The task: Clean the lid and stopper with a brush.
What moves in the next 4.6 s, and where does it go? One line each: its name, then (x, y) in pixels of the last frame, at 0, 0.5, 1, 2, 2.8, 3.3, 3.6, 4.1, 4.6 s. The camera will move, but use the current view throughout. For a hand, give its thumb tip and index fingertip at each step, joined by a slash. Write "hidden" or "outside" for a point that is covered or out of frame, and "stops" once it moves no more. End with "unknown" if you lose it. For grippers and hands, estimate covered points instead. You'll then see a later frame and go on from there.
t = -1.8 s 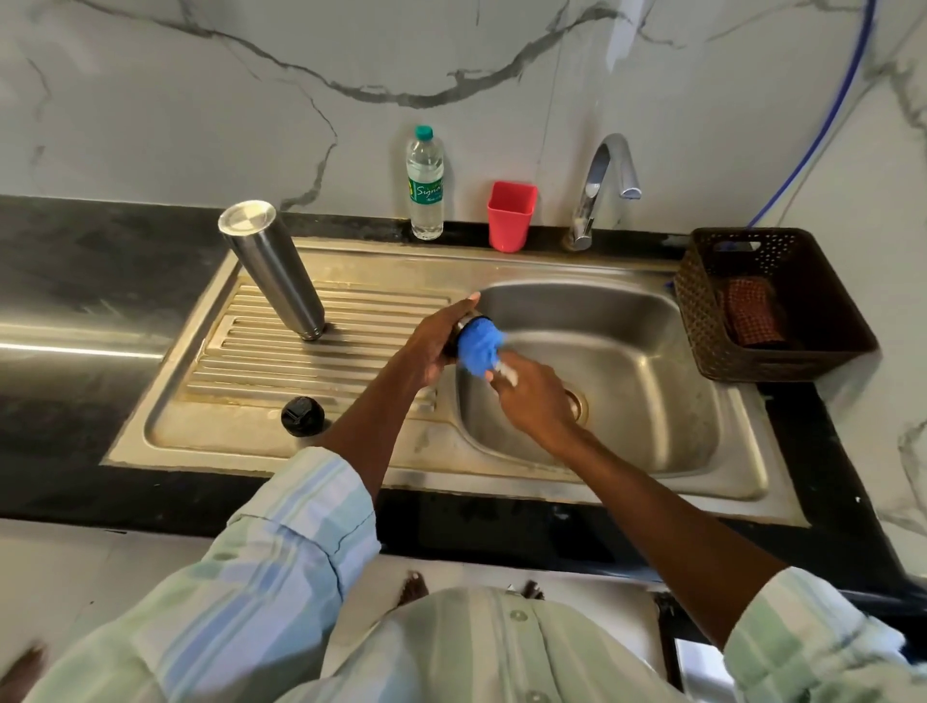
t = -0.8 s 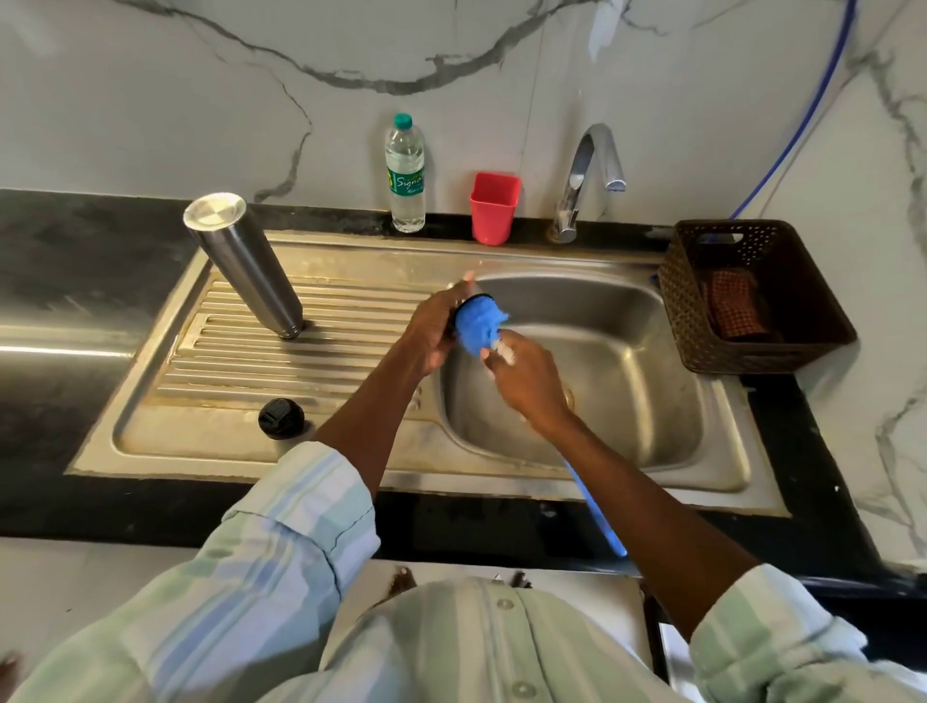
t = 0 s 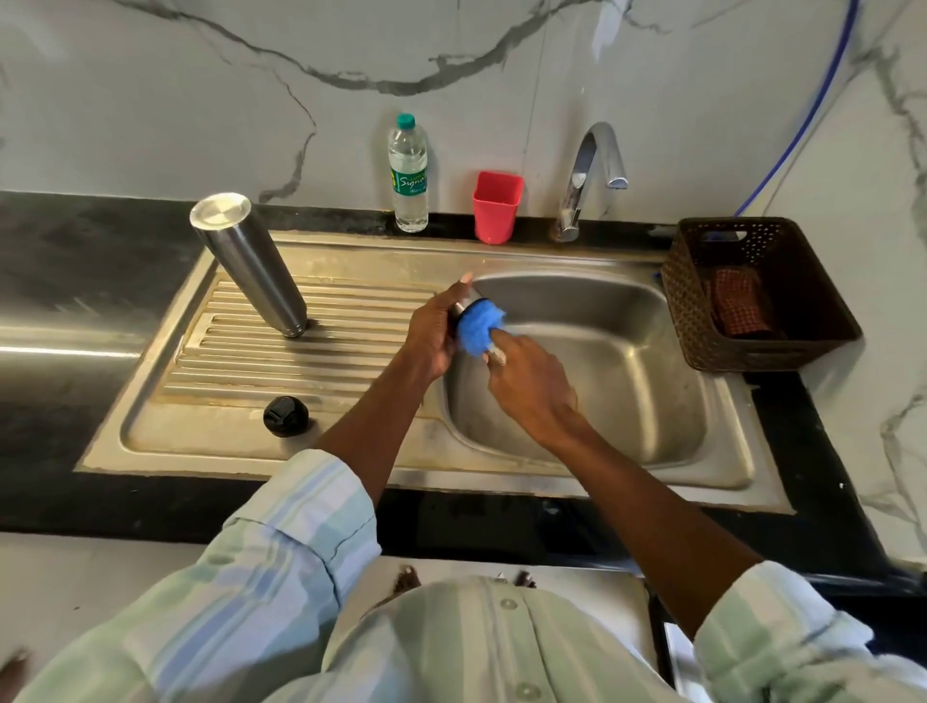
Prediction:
blue and white bottle brush: (482, 335) (484, 333) (484, 334) (479, 351) (522, 325) (488, 334) (489, 332) (486, 329) (472, 340)
steel thermos lid: (463, 306) (465, 302) (465, 301) (464, 323) (438, 320) (449, 322) (456, 331) (452, 325) (438, 331)
left hand: (481, 281)/(477, 299) (479, 278)/(473, 300) (479, 271)/(476, 296) (483, 295)/(477, 314) (436, 292)/(443, 307) (443, 286)/(466, 301) (457, 285)/(468, 303) (443, 273)/(465, 304) (430, 275)/(460, 300)
right hand: (494, 363)/(493, 347) (501, 365)/(498, 338) (500, 363)/(497, 335) (493, 373)/(488, 348) (524, 340)/(519, 340) (495, 359)/(493, 335) (498, 365)/(502, 332) (493, 358)/(489, 330) (481, 367)/(479, 346)

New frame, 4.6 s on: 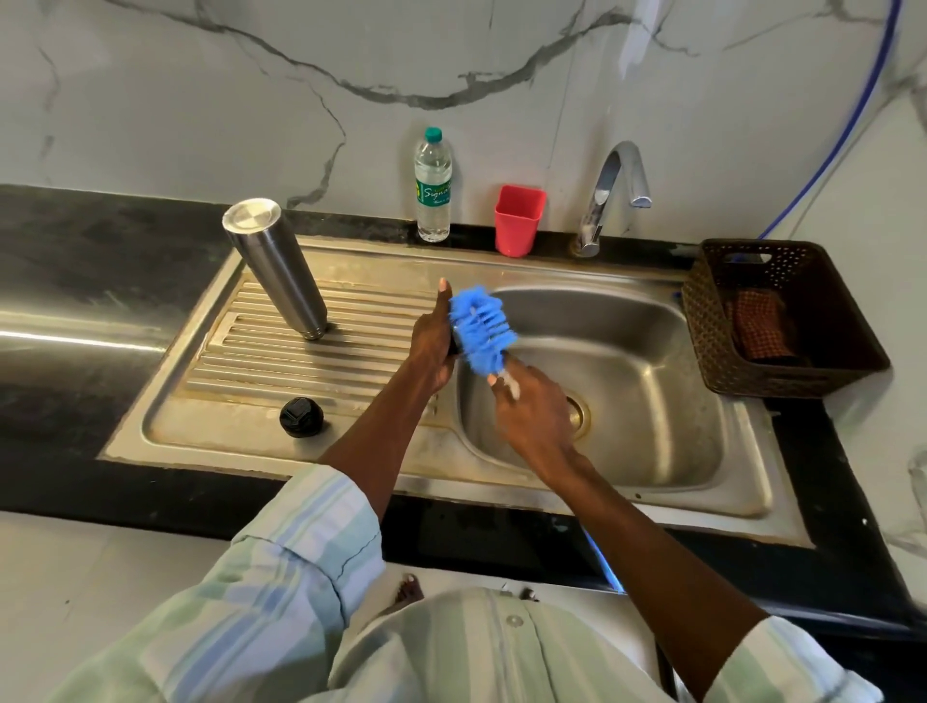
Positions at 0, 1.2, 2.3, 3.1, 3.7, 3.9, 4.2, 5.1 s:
blue and white bottle brush: (488, 351) (518, 333) (533, 328) (509, 326) (512, 328) (518, 323) (508, 331) (526, 328)
steel thermos lid: (455, 341) (479, 319) (487, 311) (473, 330) (474, 312) (480, 316) stops
left hand: (450, 286)/(478, 311) (478, 321)/(483, 330) (472, 316)/(485, 314) (462, 328)/(474, 328) (470, 310)/(476, 309) (476, 313)/(481, 311) stops
right hand: (496, 378)/(495, 357) (518, 361)/(521, 338) (538, 347)/(535, 344) (519, 346)/(516, 350) (515, 355)/(510, 344) (521, 348)/(518, 342) (515, 354)/(510, 347) (525, 347)/(521, 361)

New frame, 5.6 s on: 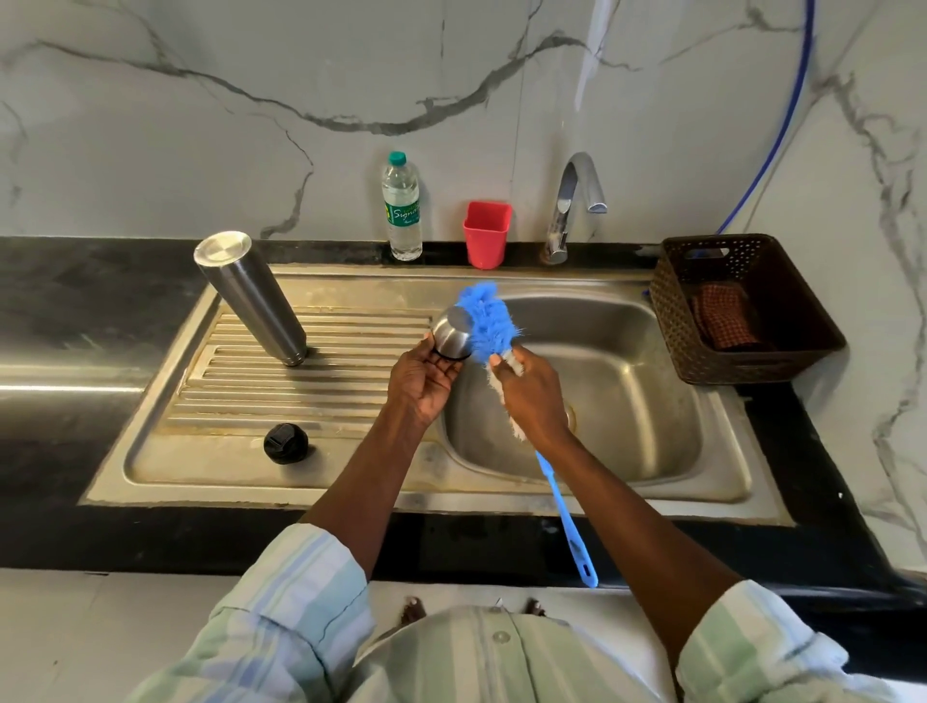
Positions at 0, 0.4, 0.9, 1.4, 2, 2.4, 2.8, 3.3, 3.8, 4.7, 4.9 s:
blue and white bottle brush: (495, 336) (482, 343) (480, 343) (486, 341) (498, 346) (489, 309) (476, 334) (493, 333) (470, 356) (443, 367) (433, 371)
steel thermos lid: (453, 333) (449, 339) (441, 310) (454, 304) (477, 305) (460, 319) (452, 335) (449, 343) (446, 324) (377, 367) (372, 378)
left hand: (435, 338)/(446, 331) (437, 339)/(447, 334) (429, 320)/(441, 317) (451, 320)/(458, 317) (475, 324)/(484, 334) (465, 328)/(473, 345) (460, 332)/(470, 335) (441, 340)/(443, 336) (433, 338)/(437, 332) (359, 376)/(366, 369) (351, 382)/(357, 370)
right hand: (496, 356)/(489, 365) (489, 369)/(486, 360) (481, 354)/(480, 364) (487, 336)/(480, 345) (498, 338)/(490, 342) (490, 328)/(487, 338) (488, 360)/(485, 354) (494, 344)/(491, 347) (471, 356)/(462, 366) (446, 373)/(437, 380) (436, 378)/(429, 384)

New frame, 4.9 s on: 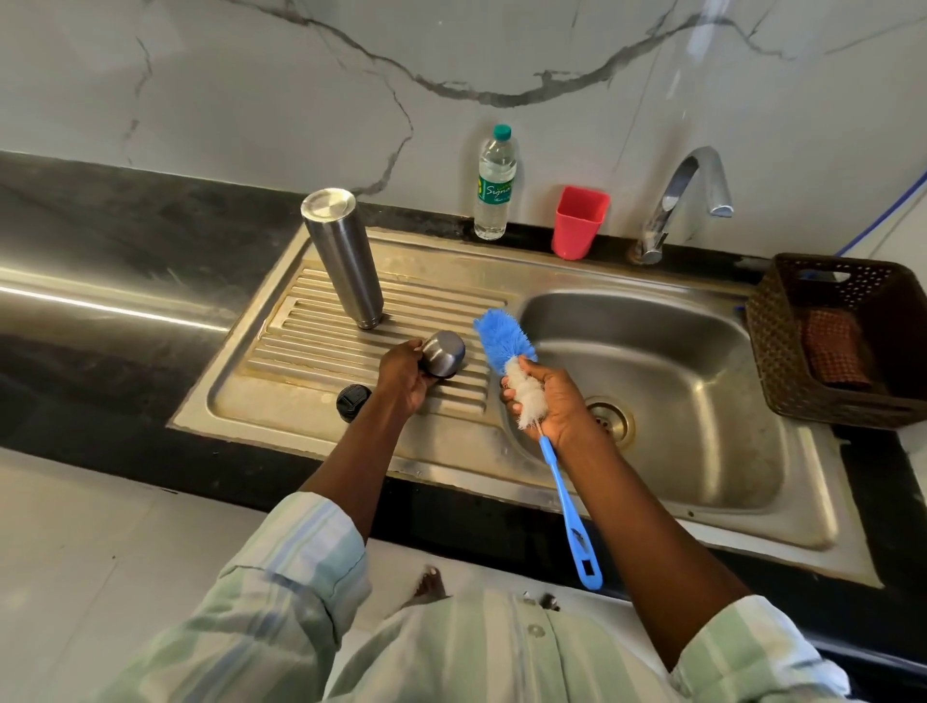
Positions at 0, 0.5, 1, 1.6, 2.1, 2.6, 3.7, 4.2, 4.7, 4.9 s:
blue and white bottle brush: (513, 358) (508, 358) (475, 355) (468, 347) (603, 315) (621, 338) (606, 331) (615, 331) (594, 328) (594, 325)
black thermos stopper: (352, 401) (352, 401) (352, 401) (363, 389) (518, 322) (570, 328) (563, 324) (570, 324) (549, 322) (548, 324)
left hand: (423, 355)/(430, 344) (413, 339)/(423, 341) (399, 356)/(374, 334) (386, 394)/(348, 377) (539, 350)/(518, 312) (590, 337)/(592, 314) (567, 319)/(572, 314) (584, 328)/(562, 309) (566, 323)/(554, 317) (562, 328)/(545, 320)
right hand: (515, 365)/(506, 370) (512, 369)/(503, 373) (480, 362)/(469, 372) (468, 360)/(458, 363) (595, 337)/(595, 322) (628, 359)/(623, 346) (603, 349)/(595, 355) (606, 341)/(606, 355) (591, 345)/(589, 365) (588, 338)/(581, 351)

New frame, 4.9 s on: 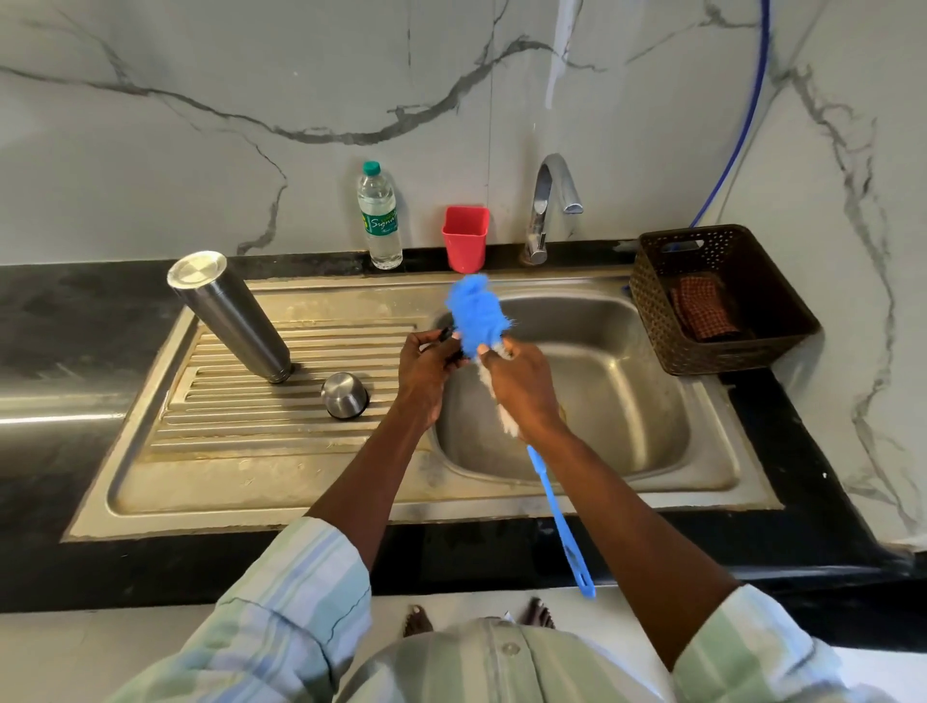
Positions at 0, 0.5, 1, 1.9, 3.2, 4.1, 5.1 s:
blue and white bottle brush: (484, 333) (504, 333) (488, 349) (488, 360) (495, 316) (492, 338) (495, 339)
black thermos stopper: (452, 339) (469, 346) (451, 326) (448, 333) (471, 352) (459, 349) (465, 355)
left hand: (461, 341)/(443, 337) (473, 351)/(468, 331) (448, 316)/(442, 324) (442, 328)/(444, 328) (494, 364)/(467, 345) (475, 363)/(459, 331) (485, 378)/(452, 318)
right hand: (481, 347)/(477, 360) (497, 346)/(499, 362) (484, 360)/(481, 371) (480, 367)/(483, 377) (491, 322)/(488, 334) (494, 352)/(499, 365) (498, 358)/(499, 365)

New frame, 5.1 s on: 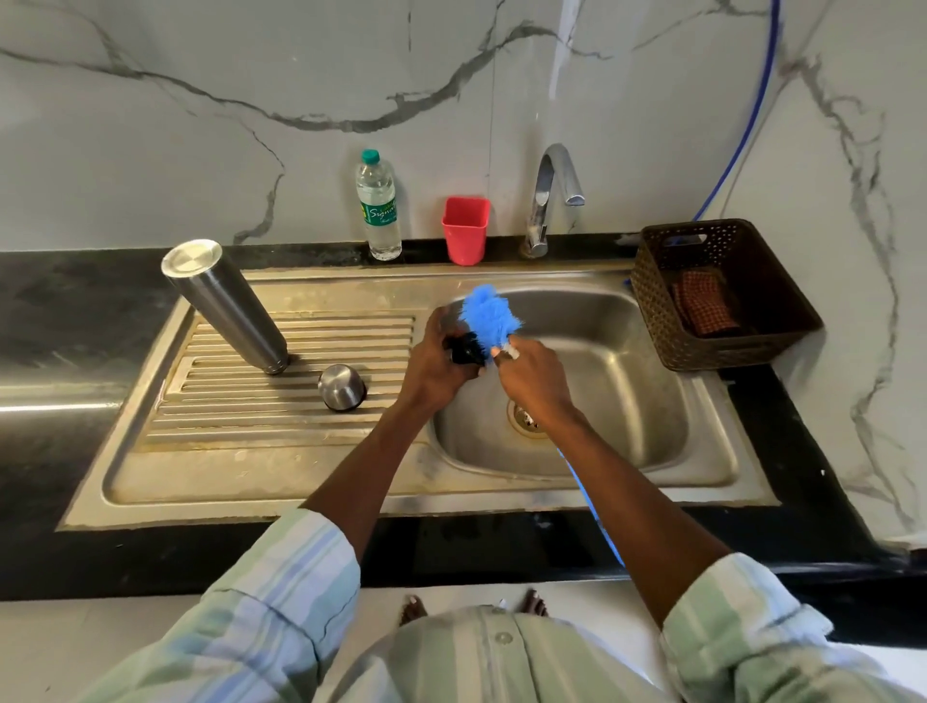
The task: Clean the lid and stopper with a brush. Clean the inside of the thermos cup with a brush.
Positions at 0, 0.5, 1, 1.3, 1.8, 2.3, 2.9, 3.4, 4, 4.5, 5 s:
blue and white bottle brush: (494, 332) (483, 355) (484, 350) (461, 358) (384, 355) (358, 365) (357, 367) (351, 344) (382, 341) (507, 310) (621, 374)
black thermos stopper: (463, 348) (443, 338) (456, 327) (419, 329) (274, 389) (284, 409) stops
steel thermos bottle: (227, 306) (227, 306) (227, 306) (227, 306) (227, 306) (227, 306) (227, 306) (224, 302) (220, 285) (365, 269) (502, 279)
left hand: (483, 371)/(450, 311) (448, 334)/(454, 334) (460, 334)/(443, 336) (426, 336)/(404, 334) (295, 388)/(255, 376) (302, 419)/(267, 399) (269, 398)/(219, 388) (279, 332)/(209, 312) (263, 301)/(224, 294) (336, 238)/(362, 244) (489, 250)/(515, 275)
right hand: (497, 351)/(498, 359) (475, 363)/(481, 376) (478, 356)/(471, 368) (462, 362)/(452, 374) (380, 371)/(382, 373) (358, 384)/(357, 385) (357, 384)/(357, 386) (346, 359)/(349, 358) (377, 353)/(377, 362) (530, 328)/(505, 337) (630, 388)/(622, 385)

